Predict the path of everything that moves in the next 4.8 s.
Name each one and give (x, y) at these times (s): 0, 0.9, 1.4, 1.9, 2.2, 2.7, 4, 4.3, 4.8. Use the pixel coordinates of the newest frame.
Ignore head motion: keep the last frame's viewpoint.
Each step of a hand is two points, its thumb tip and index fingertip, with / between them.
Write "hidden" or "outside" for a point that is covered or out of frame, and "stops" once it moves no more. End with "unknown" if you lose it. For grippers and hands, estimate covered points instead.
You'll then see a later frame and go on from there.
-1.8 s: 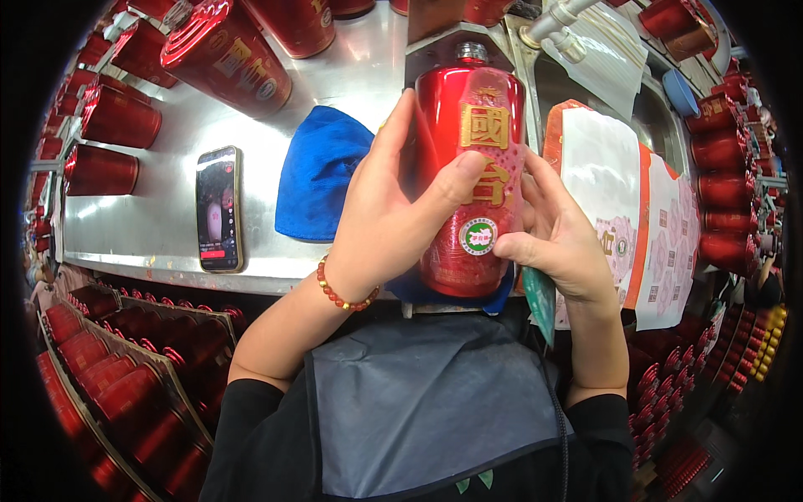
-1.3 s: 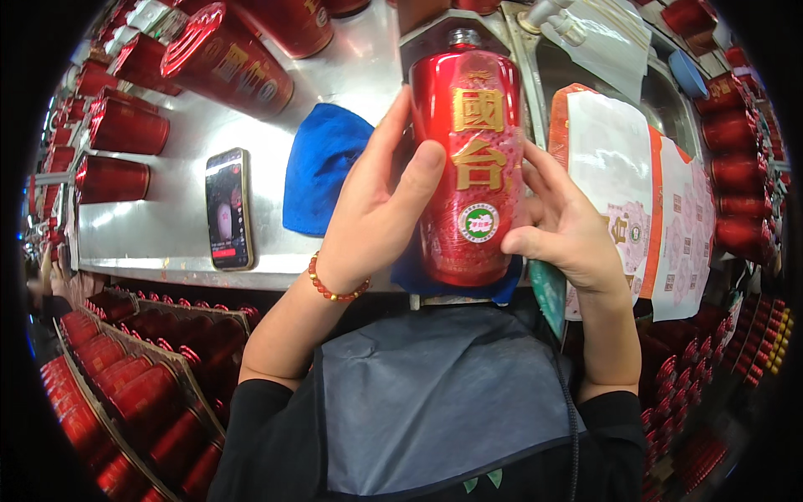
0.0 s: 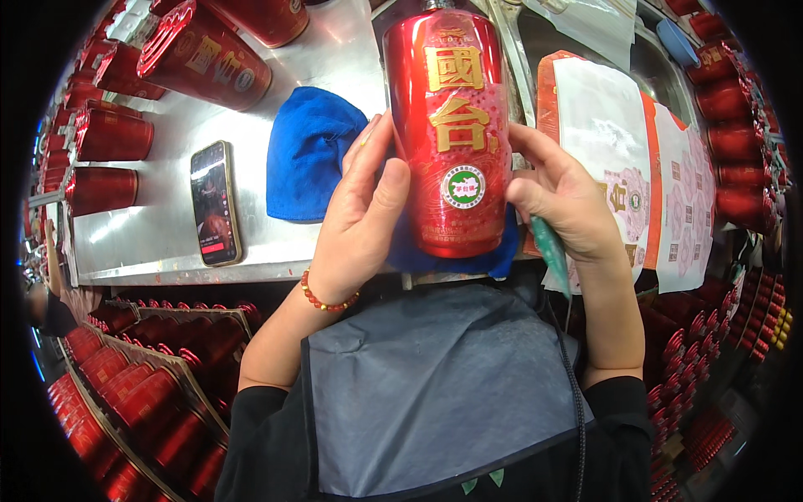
green plastic scraper: (551, 254) (566, 169) (561, 53) (516, 16) (522, 7) outside (591, 66) (531, 137) (526, 164)
left hand: (401, 167)/(394, 121) (443, 52)/(424, 29) (464, 74)/(421, 40) (473, 77)/(426, 37) (485, 167)/(384, 58) (457, 210)/(419, 98) (495, 165)/(501, 80) (459, 140)/(403, 19) (459, 177)/(369, 55)
right hand: (502, 184)/(489, 124) (496, 91)/(485, 54) (551, 6)/(517, 5) (507, 27)/outside (524, 24)/outside (516, 10)/outside (582, 54)/(581, 37) (534, 124)/(536, 111) (532, 133)/(531, 131)

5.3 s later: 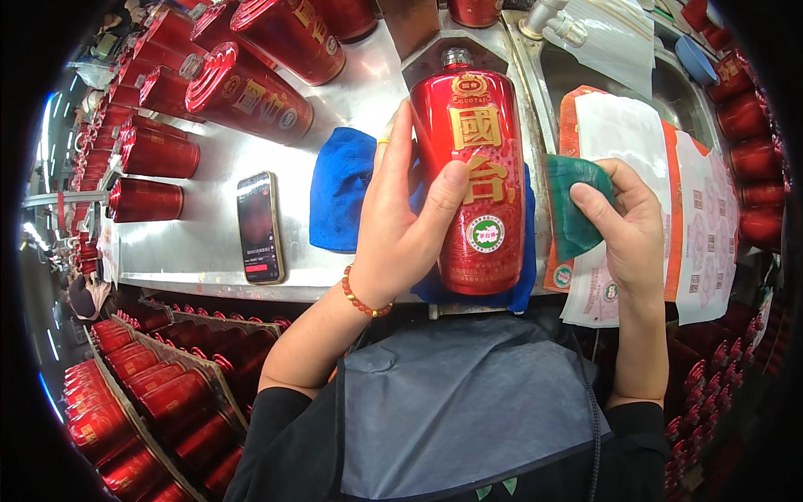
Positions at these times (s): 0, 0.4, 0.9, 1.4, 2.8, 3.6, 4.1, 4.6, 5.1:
red liquor bottle with gold characters: (472, 176) (473, 179) (489, 174) (496, 175) (498, 171) (495, 185) (491, 190) (477, 176) (477, 180)
green plastic scraper: (577, 203) (542, 236) (579, 299) (505, 320) (503, 291) (562, 58) (521, 81) (574, 99) (582, 148)
left hand: (457, 169)/(410, 109) (474, 300)/(407, 148) (493, 269)/(428, 149) (499, 261)/(442, 148) (496, 261)/(446, 161) (485, 286)/(431, 170) (482, 289)/(436, 169) (471, 241)/(397, 116) (458, 146)/(415, 87)
right hand: (577, 185)/(575, 179) (554, 261)/(538, 245) (568, 288)/(565, 269) (542, 302)/(512, 289) (532, 296)/(484, 275) (547, 74)/(544, 45) (517, 104)/(504, 76) (561, 96)/(558, 74) (580, 125)/(576, 107)

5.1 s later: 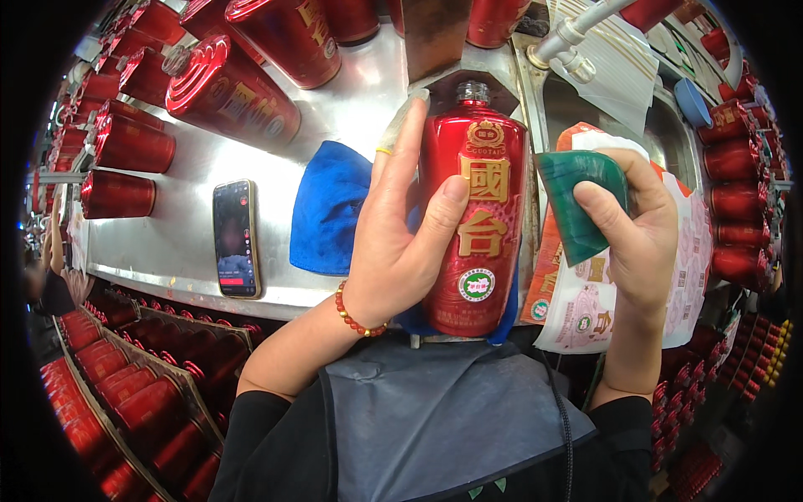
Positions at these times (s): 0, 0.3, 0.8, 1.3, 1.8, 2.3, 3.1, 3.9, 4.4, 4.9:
red liquor bottle with gold characters: (473, 220) (473, 219) (476, 217) (478, 216) (481, 216) (476, 213) (476, 215) (490, 214) (487, 215) (482, 216)
green plastic scraper: (581, 201) (572, 204) (553, 239) (557, 236) (587, 216) (567, 240) (581, 165) (549, 204) (558, 179) (497, 253)
left hand: (459, 184)/(418, 111) (459, 165)/(429, 99) (477, 157)/(451, 103) (488, 164)/(450, 102) (512, 181)/(456, 108) (490, 200)/(438, 108) (471, 264)/(406, 130) (498, 339)/(434, 161) (495, 336)/(435, 164) unknown
right hand: (584, 179)/(581, 158) (573, 123)/(550, 165) (509, 167)/(537, 157) (503, 167)/(542, 156) (549, 126)/(537, 152) (527, 158)/(541, 157) (582, 143)/(576, 112) (557, 240)/(528, 193) (571, 189)/(548, 140) (533, 260)/(497, 228)

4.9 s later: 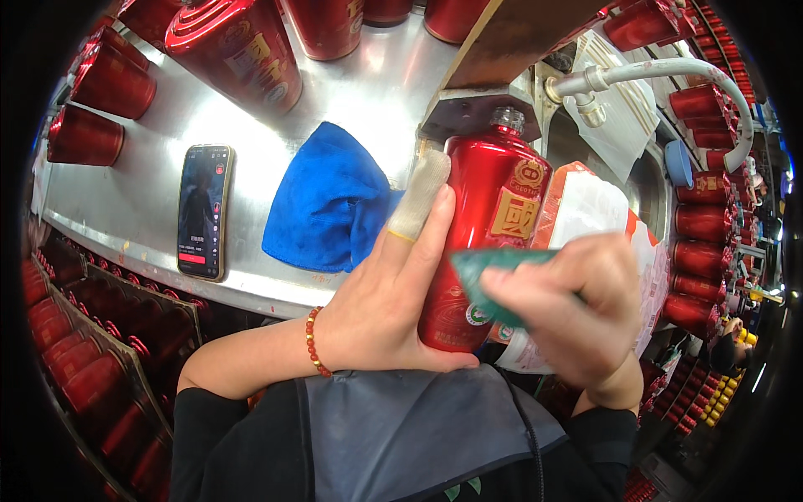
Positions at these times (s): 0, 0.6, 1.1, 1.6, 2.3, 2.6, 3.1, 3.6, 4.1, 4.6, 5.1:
green plastic scraper: (498, 281) (566, 252) (552, 263) (473, 352) (568, 281) (523, 325) (533, 317) (485, 360) (539, 306) (510, 318) (522, 273)
right hand: (527, 291)/(509, 260) (552, 241)/(563, 215) (554, 266)/(558, 240) (497, 353)/(481, 336) (547, 286)/(557, 264) (504, 350)/(498, 332) (509, 338)/(504, 320) (494, 351)/(491, 343) (515, 320)/(520, 305) (526, 332)/(517, 302) (545, 277)/(534, 244)

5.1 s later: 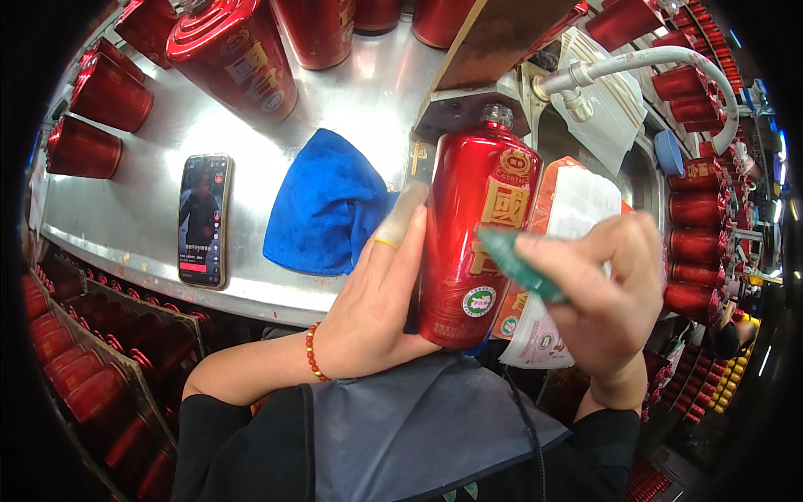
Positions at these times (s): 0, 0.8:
green plastic scraper: (519, 262) (577, 146)
left hand: (453, 325)/(421, 197) (456, 356)/(429, 194)
right hand: (542, 266)/(529, 232) (559, 160)/(563, 128)

